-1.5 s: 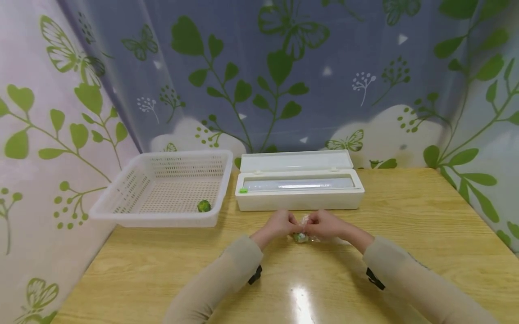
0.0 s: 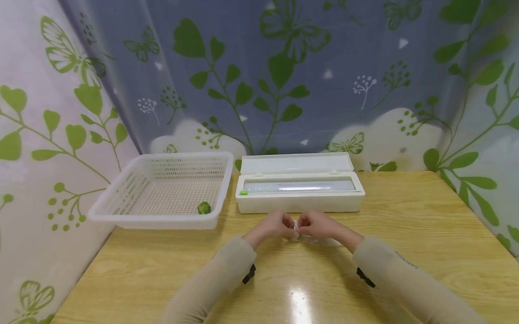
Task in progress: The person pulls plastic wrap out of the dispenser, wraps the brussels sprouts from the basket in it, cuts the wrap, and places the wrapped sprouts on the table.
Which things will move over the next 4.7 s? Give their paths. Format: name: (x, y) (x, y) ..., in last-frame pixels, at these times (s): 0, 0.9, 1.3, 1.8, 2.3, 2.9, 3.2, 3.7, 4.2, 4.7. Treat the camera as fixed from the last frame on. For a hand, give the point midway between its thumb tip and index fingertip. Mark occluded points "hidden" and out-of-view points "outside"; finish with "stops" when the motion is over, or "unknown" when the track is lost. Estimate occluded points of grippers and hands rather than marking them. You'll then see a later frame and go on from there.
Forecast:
brussels sprout in plastic wrap: (296, 233) (295, 237) (296, 241) (295, 241) (299, 221) (300, 226) (300, 227) (300, 234) (298, 234) (299, 230)

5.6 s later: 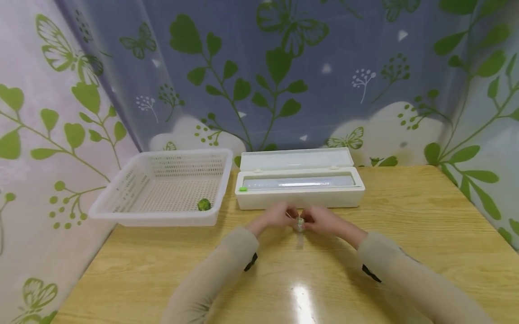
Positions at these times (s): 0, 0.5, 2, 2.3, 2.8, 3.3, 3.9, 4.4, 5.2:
brussels sprout in plastic wrap: (300, 223) (300, 232) (299, 221) (300, 221) (299, 221) (299, 221) (299, 221) (299, 221) (323, 212)
left hand: (297, 219) (298, 230) (294, 219) (296, 220) (296, 221) (296, 222) (292, 223) (293, 222) (288, 211)
right hand: (299, 222) (299, 227) (300, 219) (298, 216) (298, 219) (299, 219) (302, 220) (301, 219) (321, 212)

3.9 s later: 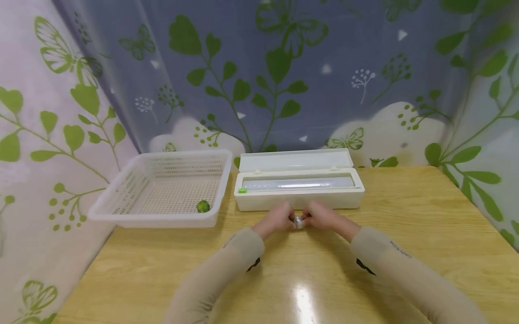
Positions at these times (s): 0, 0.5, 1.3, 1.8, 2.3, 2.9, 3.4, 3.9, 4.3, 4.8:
brussels sprout in plastic wrap: (298, 222) (299, 222) (323, 214) (353, 211) (381, 207) (381, 210) stops
left hand: (292, 224) (292, 224) (288, 212) (277, 212) (269, 213) (270, 213) (269, 208) (265, 189) (267, 193) (266, 188)
right hand: (301, 222) (300, 221) (321, 213) (348, 210) (372, 207) (376, 209) (368, 199) (339, 187) stops

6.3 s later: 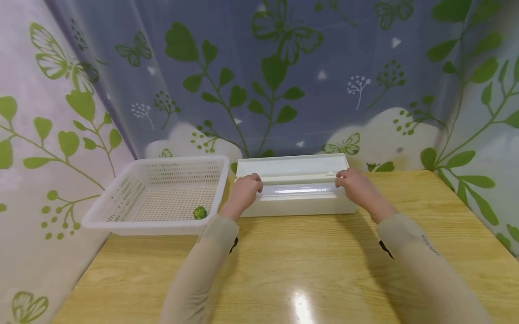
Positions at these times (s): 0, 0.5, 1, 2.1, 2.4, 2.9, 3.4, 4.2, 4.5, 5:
clear plastic wrap sheet: (299, 186) (297, 187) (297, 186) (298, 183) (298, 181) (299, 178) (298, 174) (300, 169) (300, 166) (302, 161)
left hand: (257, 188) (255, 187) (253, 184) (246, 179) unknown
right hand: (337, 183) (335, 182) (337, 179) (349, 177) (350, 174) (354, 167) (356, 162) (362, 150) (365, 144) (371, 134)

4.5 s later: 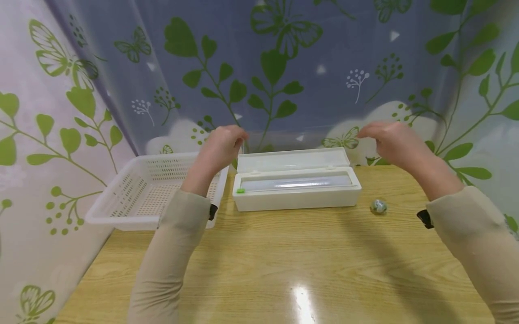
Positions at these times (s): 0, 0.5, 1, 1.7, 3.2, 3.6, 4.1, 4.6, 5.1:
clear plastic wrap sheet: (300, 160) (302, 155) (303, 150) (314, 168) (304, 235) (304, 241) stops
left hand: (247, 141) (245, 132) (243, 128) (248, 171) (247, 266) (245, 271) (249, 275) (252, 274) (253, 271)
right hand: (364, 137) (370, 128) (377, 121) (392, 147) (372, 276) (368, 282) (364, 282) (358, 275) (355, 279)

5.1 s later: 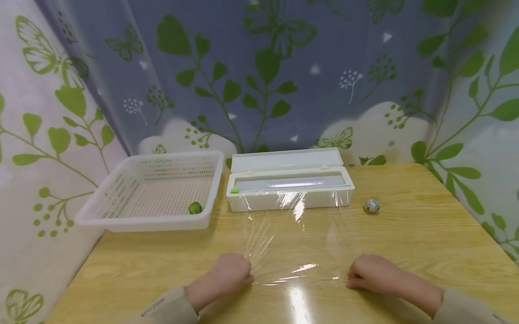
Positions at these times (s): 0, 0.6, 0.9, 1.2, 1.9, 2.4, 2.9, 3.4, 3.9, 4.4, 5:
bare green brussels sprout: (195, 208) (195, 208) (195, 208) (195, 208) (195, 208) (195, 208) (195, 208) (195, 208) (196, 208) (195, 205) (198, 190)
left hand: (247, 272) (241, 282) (241, 281) (240, 278) (235, 211) (216, 189) (202, 191) (201, 197) (202, 205) (201, 204) (204, 192)

